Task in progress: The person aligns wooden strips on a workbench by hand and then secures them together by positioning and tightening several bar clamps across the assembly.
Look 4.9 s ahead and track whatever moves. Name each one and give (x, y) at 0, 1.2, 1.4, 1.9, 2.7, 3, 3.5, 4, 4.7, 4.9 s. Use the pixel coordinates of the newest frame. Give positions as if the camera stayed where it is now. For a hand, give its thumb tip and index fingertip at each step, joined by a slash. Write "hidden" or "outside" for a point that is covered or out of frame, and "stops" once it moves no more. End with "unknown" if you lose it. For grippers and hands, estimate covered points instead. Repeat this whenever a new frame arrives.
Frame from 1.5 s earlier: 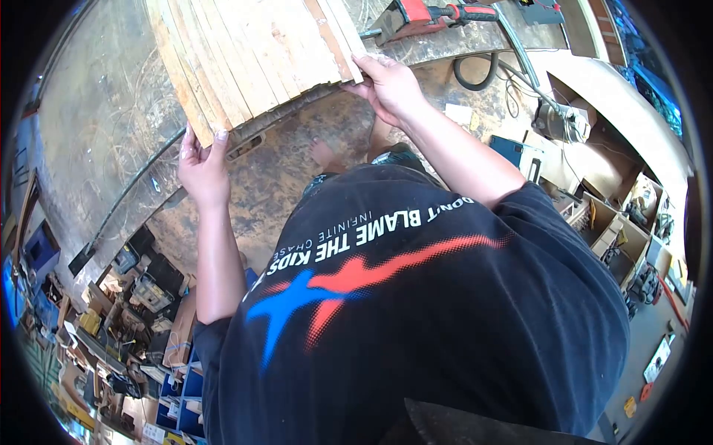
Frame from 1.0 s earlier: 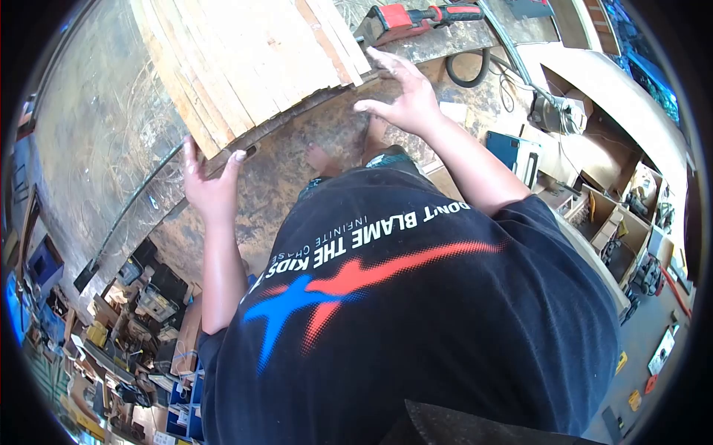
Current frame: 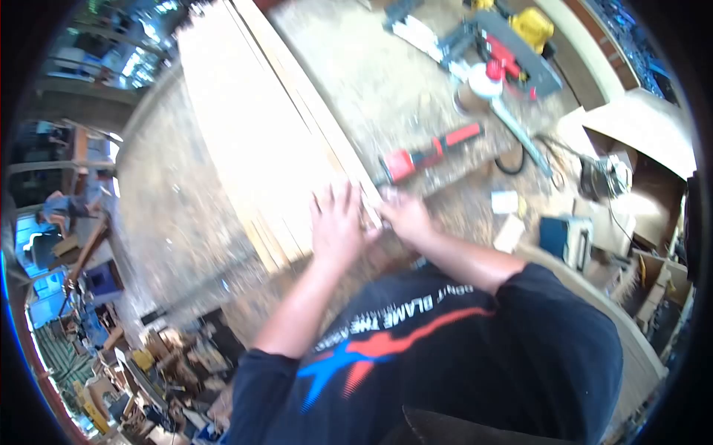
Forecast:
bundle of glued wooden strips: (273, 133) (270, 153) (272, 157) (275, 166) (291, 171) (308, 164) (291, 121) (291, 121) (299, 136) (315, 152)
left hand: (375, 228)/(354, 182) (374, 224)/(354, 182) (379, 221)/(354, 182) (378, 221)/(352, 181) (247, 238)/(231, 230) (267, 251)/(256, 242) (226, 241)/(227, 234) (163, 137)/(174, 133) (176, 122)/(196, 121) unknown
right hand: (376, 200)/(376, 194) (380, 205)/(381, 202) (373, 202)/(380, 192) (384, 206)/(371, 192) (386, 217)/(386, 196) (388, 217)/(386, 196) (373, 221)/(380, 181) (304, 6)/(305, 14) outside/(317, 3) unknown

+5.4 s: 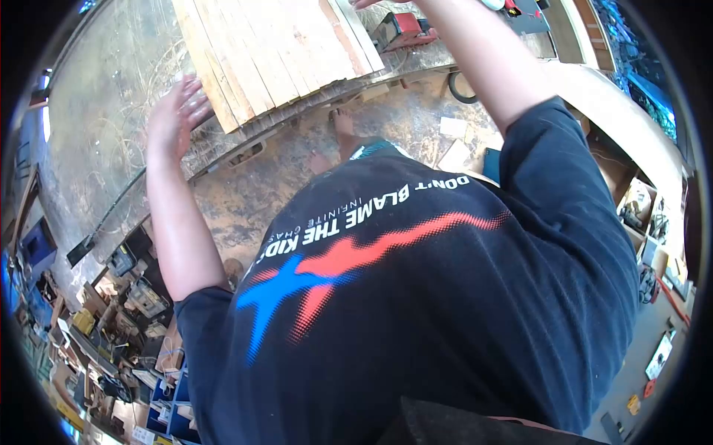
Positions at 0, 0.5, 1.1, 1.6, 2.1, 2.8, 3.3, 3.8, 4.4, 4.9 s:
bundle of glued wooden strips: (273, 47) (263, 28) (253, 30) (249, 18) stops
left hand: (181, 76)/(194, 78) (194, 74)/(201, 72) (193, 83)/(195, 78) (175, 128)/(170, 120) (223, 50)/(208, 46) unknown
right hand: outside (313, 5)/(326, 3) (314, 0)/(332, 2) (384, 5)/outside (503, 52)/(509, 38) (498, 48)/(498, 25) (503, 40)/(501, 19) (533, 22)/(528, 0) unknown

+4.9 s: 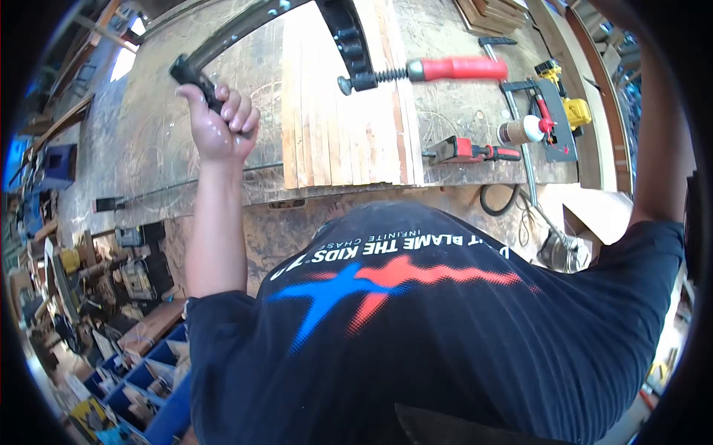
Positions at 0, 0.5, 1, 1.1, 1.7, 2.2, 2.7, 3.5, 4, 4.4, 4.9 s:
steel F-clamp with black jaws and red handle: (312, 13) (283, 13) (335, 2) outside outside (383, 47) (412, 110) (422, 91) (421, 96) (455, 129) (472, 135)
left hand: (174, 87)/(218, 96) (183, 85)/(229, 90) (154, 123)/(223, 113) (140, 135)/(217, 109) (105, 151)/(173, 104) (181, 108)/(226, 125) (264, 125)/(284, 135) (286, 129)/(286, 131) (272, 131)/(270, 134) (223, 177)/(219, 172) (274, 157)/(277, 166)
right hand: outside (340, 48)/(369, 38) (387, 59)/(417, 25) (397, 40)/(431, 5) unknown

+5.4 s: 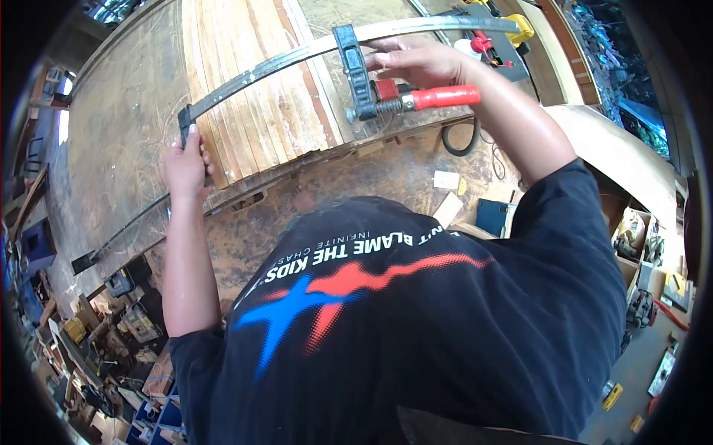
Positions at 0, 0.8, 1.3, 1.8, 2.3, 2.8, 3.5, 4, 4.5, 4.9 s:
steel F-clamp with black jaws and red handle: (329, 44) (321, 65) (322, 69) (314, 78) (310, 77) (306, 80) (302, 45) (302, 31) (274, 15) (277, 26)
left hand: (193, 127)/(199, 140) (208, 132)/(207, 147) (203, 138)/(202, 149) (207, 139)/(200, 148) (207, 138)/(197, 144) (212, 157)/(211, 161) (183, 158)/(182, 156) (171, 154)/(162, 154) (134, 166)/(121, 153) (143, 153)/(133, 140)
right hand: (377, 58)/(347, 55) (348, 97)/(359, 70) (347, 108)/(363, 68) (364, 102)/(383, 76) (351, 135)/(362, 116) (332, 116)/(326, 61) (328, 73)/(325, 24) (347, 41)/(362, 10) (328, 25)/outside (333, 33)/(351, 3)

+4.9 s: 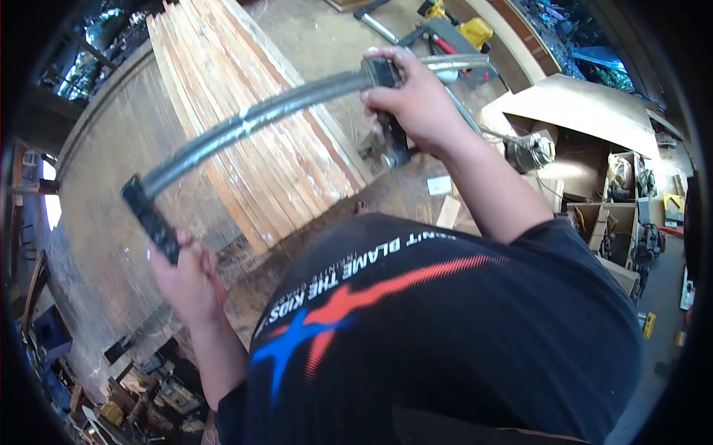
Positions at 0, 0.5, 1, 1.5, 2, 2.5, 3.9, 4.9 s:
steel F-clamp with black jaws and red handle: (312, 93) (319, 115) (317, 127) (316, 130) (305, 132) (365, 126) (514, 151) (315, 120)
left hand: (189, 238)/(173, 226) (225, 226)/(220, 225) (241, 226)/(223, 224) (247, 224)/(228, 225) (245, 227)/(223, 224) (207, 249)/(217, 259) (441, 123)/(427, 125) (203, 228)/(207, 222)
right hand: (363, 95)/(365, 60) (356, 116)/(359, 90) (352, 127)/(348, 112) (352, 123)/(351, 109) (347, 119)/(348, 95) (404, 124)/(397, 94) (535, 171)/(528, 169) (366, 115)/(348, 91)

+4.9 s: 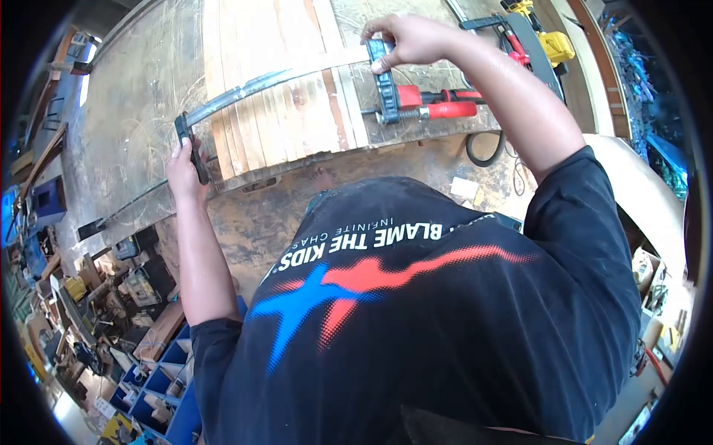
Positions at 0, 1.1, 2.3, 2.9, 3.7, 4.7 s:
steel F-clamp with black jaws and red handle: (323, 62) (317, 77) (336, 87) (346, 77) stops
left hand: (184, 139)/(192, 135) (196, 142)/(202, 135) (201, 140)/(198, 142) stops
right hand: (376, 71)/(370, 41) (374, 75)/(379, 70) (396, 30)/(406, 17) (443, 122)/(437, 124) (438, 114)/(436, 128) (442, 112)/(430, 118)

